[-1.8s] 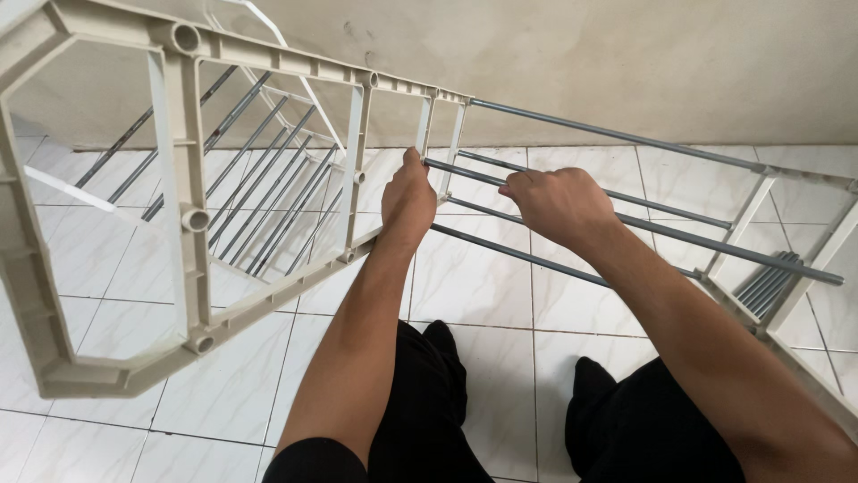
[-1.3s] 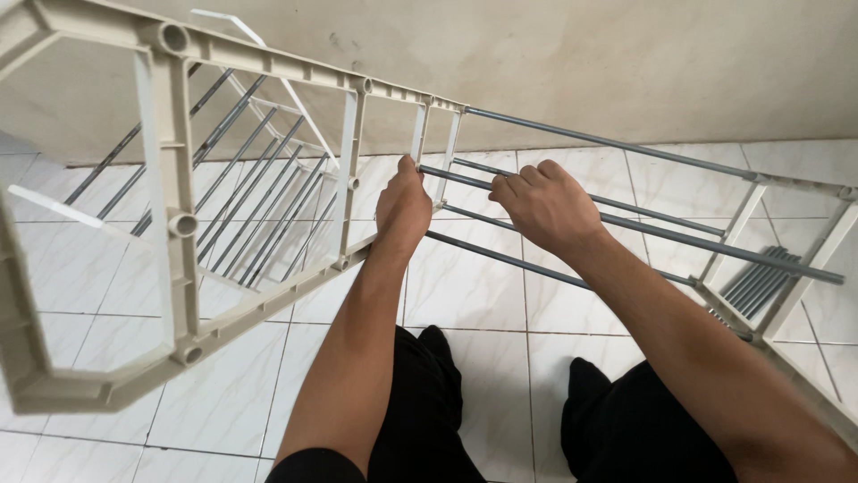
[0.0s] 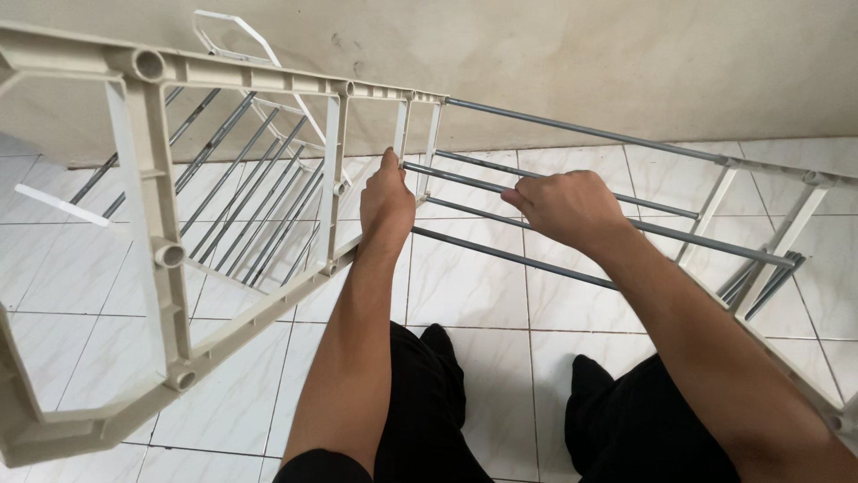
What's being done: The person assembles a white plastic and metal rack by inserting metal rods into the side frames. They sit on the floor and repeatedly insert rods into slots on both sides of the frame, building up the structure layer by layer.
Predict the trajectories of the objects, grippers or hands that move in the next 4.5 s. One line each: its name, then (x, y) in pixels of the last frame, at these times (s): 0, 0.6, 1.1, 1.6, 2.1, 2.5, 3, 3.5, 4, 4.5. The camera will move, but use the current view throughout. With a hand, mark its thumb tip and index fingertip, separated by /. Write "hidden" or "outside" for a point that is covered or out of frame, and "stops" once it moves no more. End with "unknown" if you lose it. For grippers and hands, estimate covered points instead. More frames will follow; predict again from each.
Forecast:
white plastic and metal rack: (550, 195) (550, 193) (549, 201) (548, 203) (553, 210) (550, 208) (551, 193) (522, 216) (523, 236) (522, 225)
gray metal rod: (590, 212) (592, 218) (596, 223) (593, 224) (593, 234) (564, 211) (556, 190) (530, 213) (520, 239) (524, 227)
left hand: (396, 181)/(391, 155) (398, 184)/(397, 156) (400, 190)/(398, 163) (402, 193)/(399, 166) (404, 201)/(397, 160) (402, 180)/(400, 167) (408, 182)/(400, 173) (416, 213)/(412, 188) (436, 243)/(433, 222) (603, 226)/(611, 212)
right hand: (505, 198)/(536, 205) (504, 199)/(531, 211) (497, 206)/(521, 206) (500, 208)/(515, 197) (498, 216)/(527, 217) (667, 194)/(727, 166) (744, 198)/(754, 191) (653, 206)/(650, 206) (637, 215)/(642, 213) (638, 233)/(650, 215)

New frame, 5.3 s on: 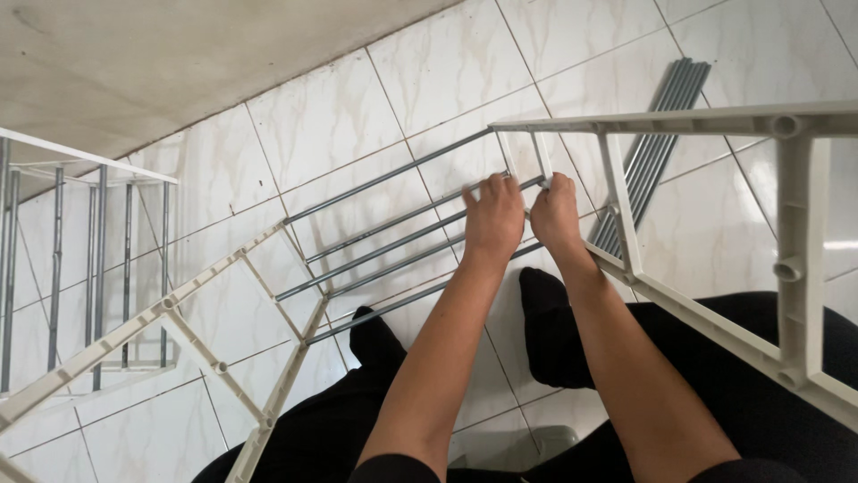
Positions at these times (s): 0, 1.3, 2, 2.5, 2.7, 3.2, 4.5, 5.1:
white plastic and metal rack: (409, 235) (399, 239) (402, 238) (412, 229) (411, 229) (409, 234) (400, 231) (376, 233)
gray metal rod: (410, 237) (405, 245) (403, 242) (418, 237) (417, 238) (413, 241) (396, 217) (354, 222)
left hand: (512, 198)/(510, 178) (539, 185)/(521, 189) (530, 191)/(518, 190) (466, 224)/(439, 238) (466, 225)/(438, 239) (464, 228)/(437, 244) (463, 246)/(455, 233) (575, 306)/(564, 288)
right hand: (545, 191)/(550, 178) (541, 185)/(544, 175) (536, 185)/(541, 173) (511, 181)/(548, 190) (511, 183)/(545, 193) (520, 181)/(537, 190) (478, 236)/(485, 219) (600, 285)/(605, 282)

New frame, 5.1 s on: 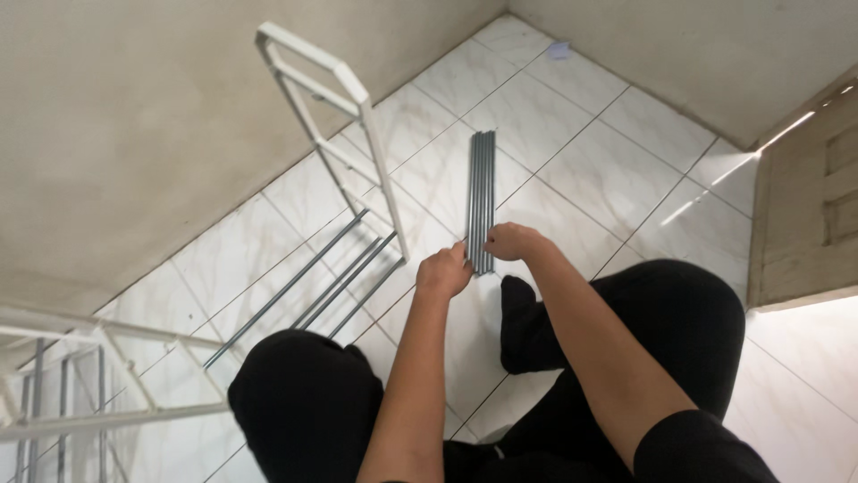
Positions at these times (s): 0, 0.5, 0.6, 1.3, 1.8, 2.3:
gray metal rod: (491, 201) (491, 201) (491, 201) (510, 185) (496, 159) (447, 216)
left hand: (470, 262)/(460, 255) (471, 258)/(464, 255) (471, 255)/(465, 251) (474, 255)/(468, 250) (485, 239)/(473, 225) (391, 229)/(385, 236)
right hand: (485, 245)/(493, 246) (510, 240)/(521, 241) (512, 240)/(519, 242) (502, 246)/(510, 253) (479, 221)/(478, 231) (443, 246)/(453, 232)

